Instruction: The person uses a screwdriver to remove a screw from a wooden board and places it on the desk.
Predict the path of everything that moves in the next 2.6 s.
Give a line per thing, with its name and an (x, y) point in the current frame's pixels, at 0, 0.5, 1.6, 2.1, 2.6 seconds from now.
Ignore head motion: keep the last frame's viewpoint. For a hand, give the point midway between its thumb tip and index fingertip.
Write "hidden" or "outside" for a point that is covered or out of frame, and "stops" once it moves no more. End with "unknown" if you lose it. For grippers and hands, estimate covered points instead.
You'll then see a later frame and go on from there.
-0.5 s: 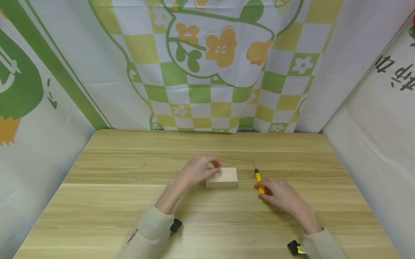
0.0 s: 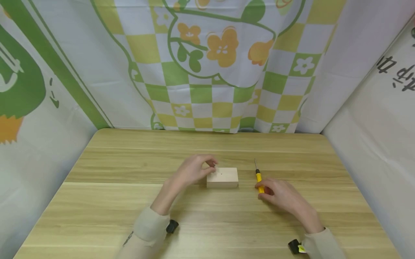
small silver screw: (217, 171) (212, 175) (204, 192) (204, 201) (202, 203)
left hand: (211, 166) (206, 170) (201, 187) (201, 194) (200, 197)

